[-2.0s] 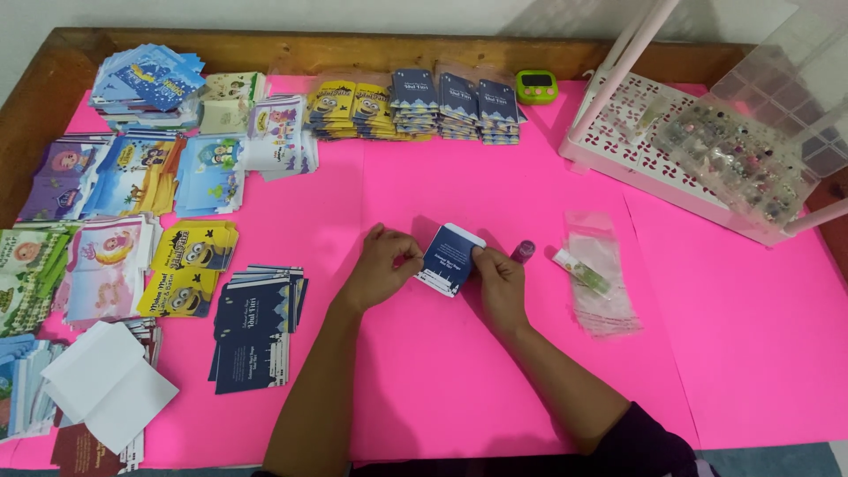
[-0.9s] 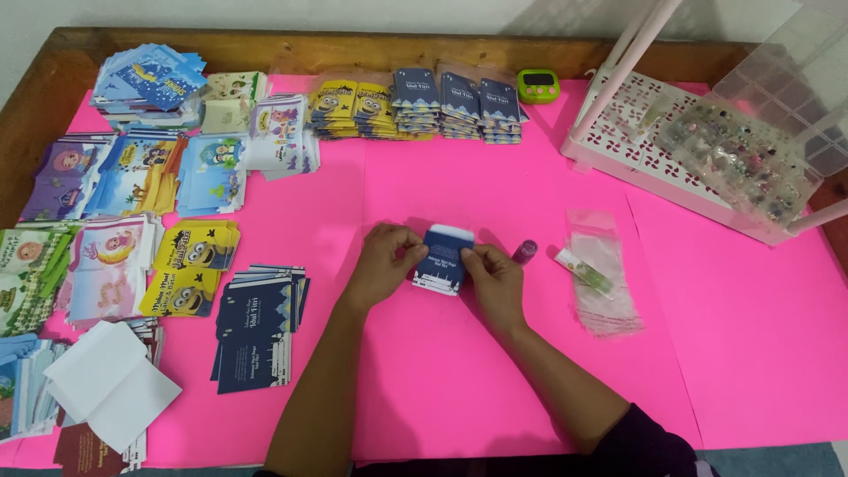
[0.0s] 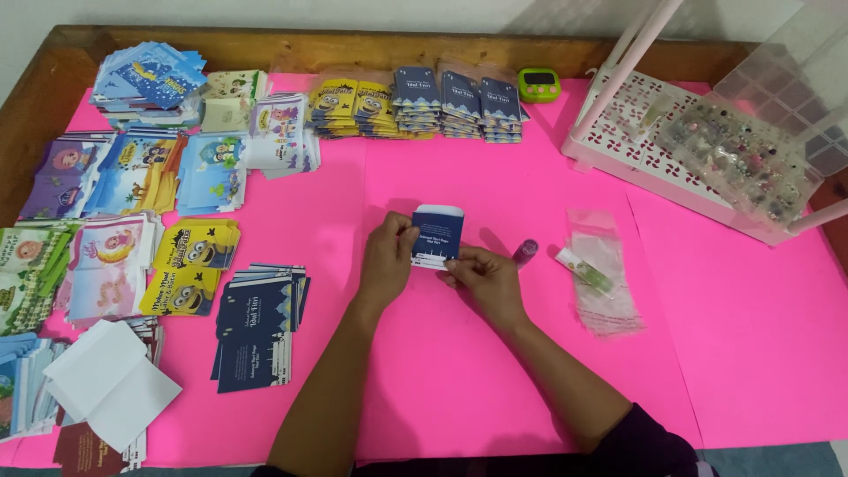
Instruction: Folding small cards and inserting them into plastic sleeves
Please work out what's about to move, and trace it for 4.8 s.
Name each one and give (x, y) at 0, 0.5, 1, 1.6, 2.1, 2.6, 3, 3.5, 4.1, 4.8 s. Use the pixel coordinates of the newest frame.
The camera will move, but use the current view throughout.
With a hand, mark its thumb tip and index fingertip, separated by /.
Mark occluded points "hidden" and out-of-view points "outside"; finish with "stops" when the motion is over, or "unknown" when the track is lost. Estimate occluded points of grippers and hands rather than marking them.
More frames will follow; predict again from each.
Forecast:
navy folded card envelopes: (436, 237) (445, 238) (458, 226) (440, 242) (440, 261) (437, 267) stops
clear plastic sleeve: (595, 248) (595, 248) (595, 248) (595, 248) (595, 248) (595, 248) (595, 248) (595, 248) (610, 237) (599, 249)
left hand: (413, 227)/(411, 236) (421, 226)/(419, 230) (452, 266)/(434, 204) (433, 236)/(434, 242) (440, 250)/(434, 259) (440, 253)/(435, 253) (430, 244)/(426, 247) (431, 245)/(426, 249) (432, 245)/(429, 250) (428, 246)/(426, 212)
right hand: (444, 263)/(445, 254) (444, 262)/(450, 246) (453, 260)/(467, 239) (440, 274)/(453, 247) (461, 253)/(450, 267) (464, 251)/(454, 265) (471, 268)/(465, 265) (598, 258)/(620, 236) (620, 239)/(626, 233) (604, 227)/(617, 212)

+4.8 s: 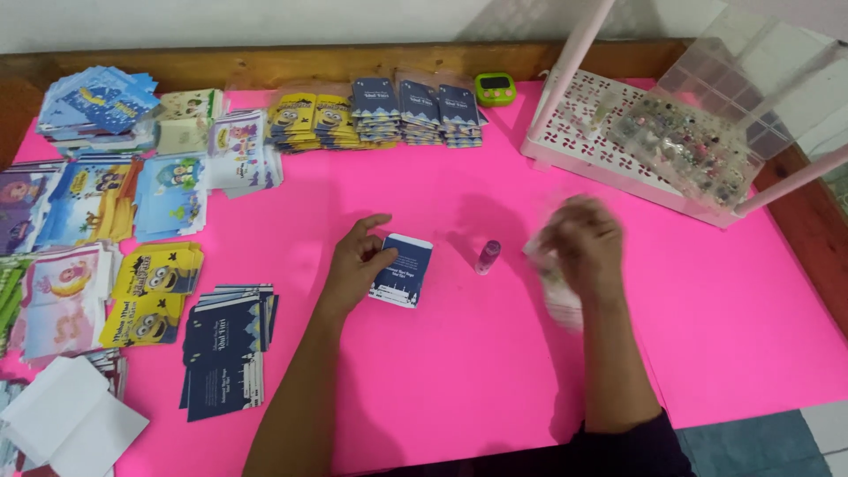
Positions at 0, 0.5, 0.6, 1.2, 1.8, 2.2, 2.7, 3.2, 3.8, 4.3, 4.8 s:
navy folded card envelopes: (400, 270) (402, 265) (403, 266) (403, 259) (421, 283) (428, 288) (408, 277) (413, 274) (414, 279) (417, 280) (381, 240)
clear plastic sleeve: (554, 245) (428, 283) (431, 280) (425, 257) (449, 252) (455, 257) (460, 258) (457, 256) (459, 253) (463, 257) (479, 249)
left hand: (395, 254)/(391, 221) (395, 248)/(406, 254) (390, 244)/(405, 252) (397, 245)/(401, 249) (429, 288)/(424, 273) (429, 291)/(425, 276) (413, 273)/(407, 267) (420, 273)/(413, 264) (428, 277)/(417, 270) (430, 282)/(416, 271) (370, 245)/(337, 195)
right hand: (561, 223)/(571, 208) (435, 275)/(429, 271) (436, 272)/(434, 267) (438, 274)/(447, 250) (440, 275)/(463, 245) (449, 273)/(484, 243) (436, 275)/(455, 247) (434, 278)/(457, 252) (432, 282)/(456, 247) (434, 277)/(468, 244) (451, 268)/(489, 234)

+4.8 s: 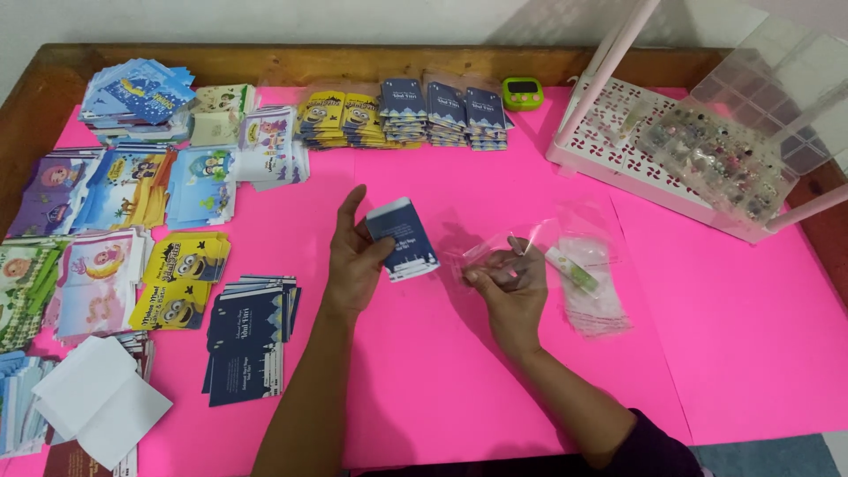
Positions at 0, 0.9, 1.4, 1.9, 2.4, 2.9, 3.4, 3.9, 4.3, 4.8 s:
navy folded card envelopes: (403, 240) (420, 248) (419, 246) (426, 250) (416, 245) (427, 249) (429, 261) (435, 264) (428, 263) (424, 255)
clear plastic sleeve: (502, 254) (494, 260) (492, 266) (481, 261) (491, 264) (488, 257) (484, 259) (482, 262) (467, 264) (460, 254)
left hand: (391, 244)/(362, 194) (413, 255)/(398, 209) (410, 254)/(400, 212) (416, 258)/(408, 219) (409, 252)/(400, 223) (422, 257)/(413, 227) (417, 254)/(416, 245) (420, 261)/(419, 252) (417, 262)/(414, 254) (419, 256)/(416, 246)
right hand: (472, 271)/(511, 240) (458, 276)/(493, 244) (463, 272)/(488, 242) (458, 275)/(487, 243) (463, 272)/(486, 249) (457, 275)/(482, 251) (457, 274)/(478, 252) (451, 274)/(465, 253) (459, 269)/(459, 265) (451, 280)/(467, 254)

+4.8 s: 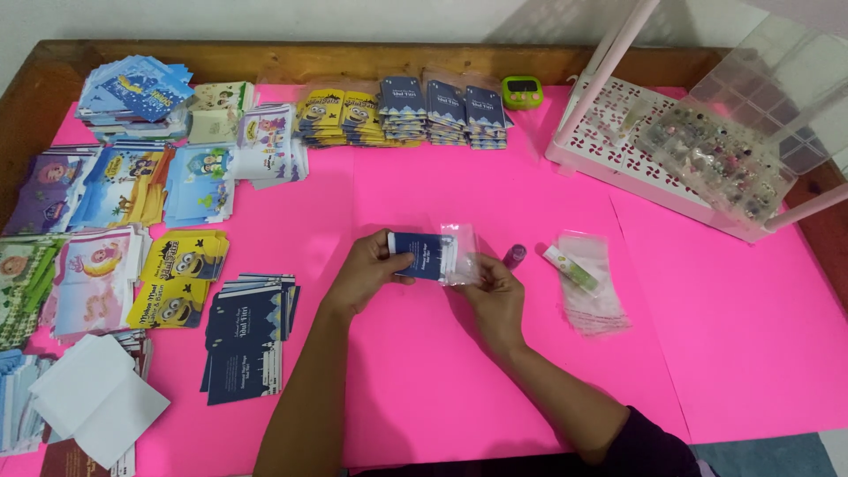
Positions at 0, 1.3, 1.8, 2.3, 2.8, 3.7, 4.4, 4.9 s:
navy folded card envelopes: (423, 256) (419, 250) (424, 250) (429, 250) (424, 246) (444, 260) (450, 262) (454, 262)
clear plastic sleeve: (458, 254) (478, 255) (483, 259) (484, 259) (483, 258) (479, 266) (475, 263) (463, 262)
left hand: (417, 256)/(414, 246) (419, 251)/(410, 235) (420, 247)/(413, 230) (423, 249)/(418, 231) (420, 247)/(410, 226) (422, 242)/(427, 240) (429, 254)/(421, 251) (419, 259)/(421, 250)
right hand: (449, 280)/(466, 254) (463, 264)/(456, 263) (452, 271)/(463, 252) (453, 273)/(465, 254) (447, 274)/(464, 251) (456, 268)/(461, 258) stops

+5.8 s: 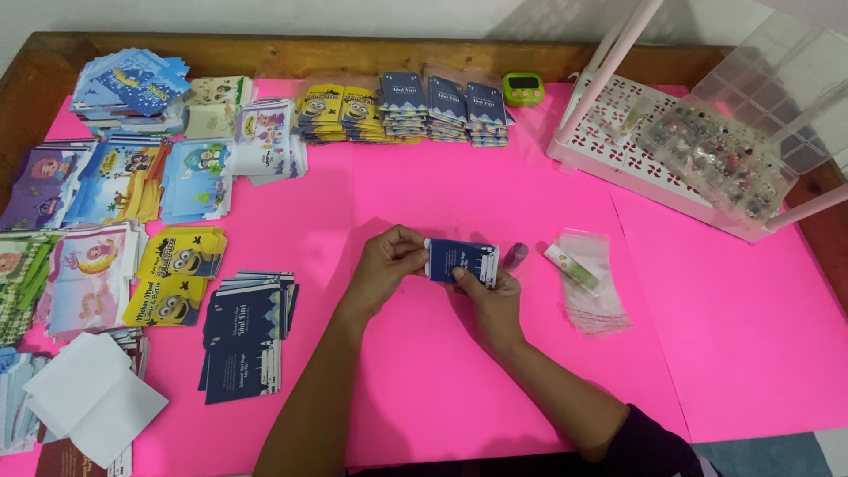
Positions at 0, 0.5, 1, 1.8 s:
navy folded card envelopes: (461, 262) (447, 258) (447, 290) (436, 289)
clear plastic sleeve: (474, 264) (461, 259) (455, 295) (436, 296)
left hand: (428, 256)/(426, 242) (422, 250)/(423, 238) (423, 270)/(418, 261) (424, 265)/(428, 247)
right hand: (453, 265)/(460, 266) (462, 267)/(462, 260) (470, 259)/(441, 261) (441, 275)/(444, 254)

